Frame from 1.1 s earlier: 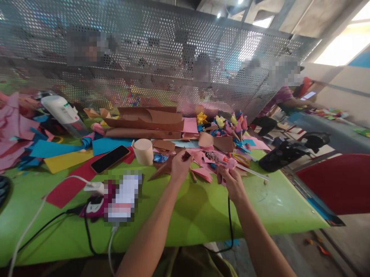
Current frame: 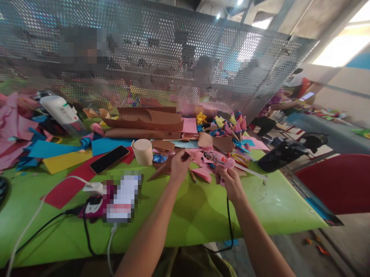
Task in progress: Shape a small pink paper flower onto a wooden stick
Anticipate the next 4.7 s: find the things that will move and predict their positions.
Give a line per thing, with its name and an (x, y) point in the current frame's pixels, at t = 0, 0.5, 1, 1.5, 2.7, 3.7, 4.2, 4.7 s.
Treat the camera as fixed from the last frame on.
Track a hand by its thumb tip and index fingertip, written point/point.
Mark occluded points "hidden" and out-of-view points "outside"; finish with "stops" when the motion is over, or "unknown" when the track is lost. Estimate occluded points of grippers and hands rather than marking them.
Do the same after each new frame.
pink hot glue gun: (223, 160) (224, 160) (223, 160) (269, 166) (268, 184) stops
small pink paper piece: (202, 174) (202, 174) (202, 174) (202, 174) (201, 172) (204, 158) stops
small brown paper piece: (186, 156) (185, 156) (184, 156) (183, 154) (178, 152) (189, 156) stops
left hand: (194, 156)/(192, 158) (193, 157)/(192, 158) (193, 157)/(192, 157) (192, 154)/(190, 154) (187, 151)/(185, 152) (196, 155)/(194, 157) (196, 158)/(198, 159) (197, 158)/(200, 157)
right hand: (217, 165)/(217, 177) (219, 165)/(218, 176) (219, 165)/(218, 176) (263, 167)/(261, 172) (205, 176)/(200, 169) (206, 164)/(208, 164) (205, 161)/(209, 169) (206, 161)/(210, 168)

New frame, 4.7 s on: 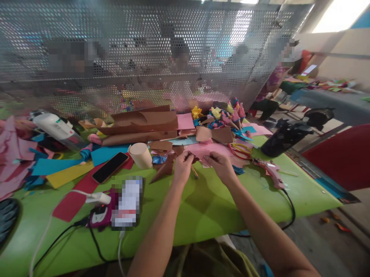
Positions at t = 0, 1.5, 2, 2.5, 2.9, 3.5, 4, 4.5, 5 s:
right hand: (204, 157)/(209, 163) (204, 156)/(212, 163) (204, 156)/(210, 163) (205, 155)/(209, 156) (205, 154)/(209, 156) (208, 153)/(208, 151) (210, 153)/(210, 152) stops

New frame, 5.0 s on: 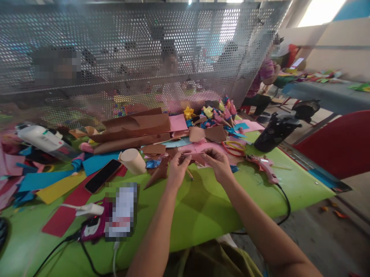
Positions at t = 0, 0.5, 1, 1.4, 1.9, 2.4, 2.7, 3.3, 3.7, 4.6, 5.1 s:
small pink paper piece: (196, 156) (196, 157) (196, 157) (196, 158) (191, 155) (190, 156) (191, 157) (191, 157) (192, 157) (192, 157) (188, 153)
left hand: (193, 156)/(192, 152) (192, 156)/(191, 156) (192, 157)/(192, 156) (193, 157)/(191, 156) (189, 154)/(187, 153) (190, 155)/(190, 155) (190, 156)/(189, 156) (190, 156)/(188, 156) (189, 156)/(187, 156) (189, 156)/(186, 155) (183, 154)/(179, 154)
right hand: (201, 155)/(202, 154) (200, 155)/(200, 154) (199, 155)/(201, 157) (199, 156)/(200, 157) (190, 154)/(191, 155) (192, 156)/(193, 156) (191, 157)/(192, 158) (192, 156)/(194, 158) (193, 157)/(195, 157) (194, 154)/(196, 156) (192, 156)/(192, 154)

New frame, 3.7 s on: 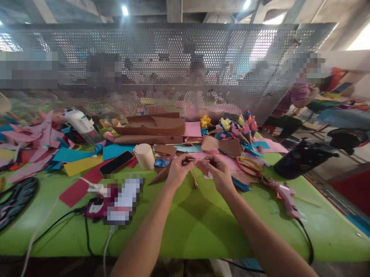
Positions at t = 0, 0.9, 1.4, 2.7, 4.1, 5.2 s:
left hand: (198, 161)/(196, 161) (198, 161)/(195, 159) (193, 158)/(188, 157) (195, 158)/(192, 155) (197, 159)/(193, 160) (199, 161)/(199, 161)

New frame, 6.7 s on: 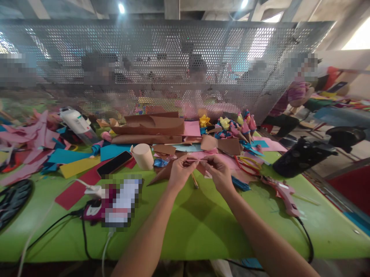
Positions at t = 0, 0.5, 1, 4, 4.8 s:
small pink paper piece: (199, 162) (199, 160) (200, 162) (210, 157) (200, 165)
left hand: (200, 162)/(199, 161) (198, 161)/(197, 160) (198, 161)/(197, 161) (191, 201)/(197, 211) (197, 161)/(198, 163)
right hand: (201, 163)/(202, 163) (204, 161)/(204, 162) (203, 162)/(203, 163) (206, 160)/(210, 159) (202, 162)/(204, 164)

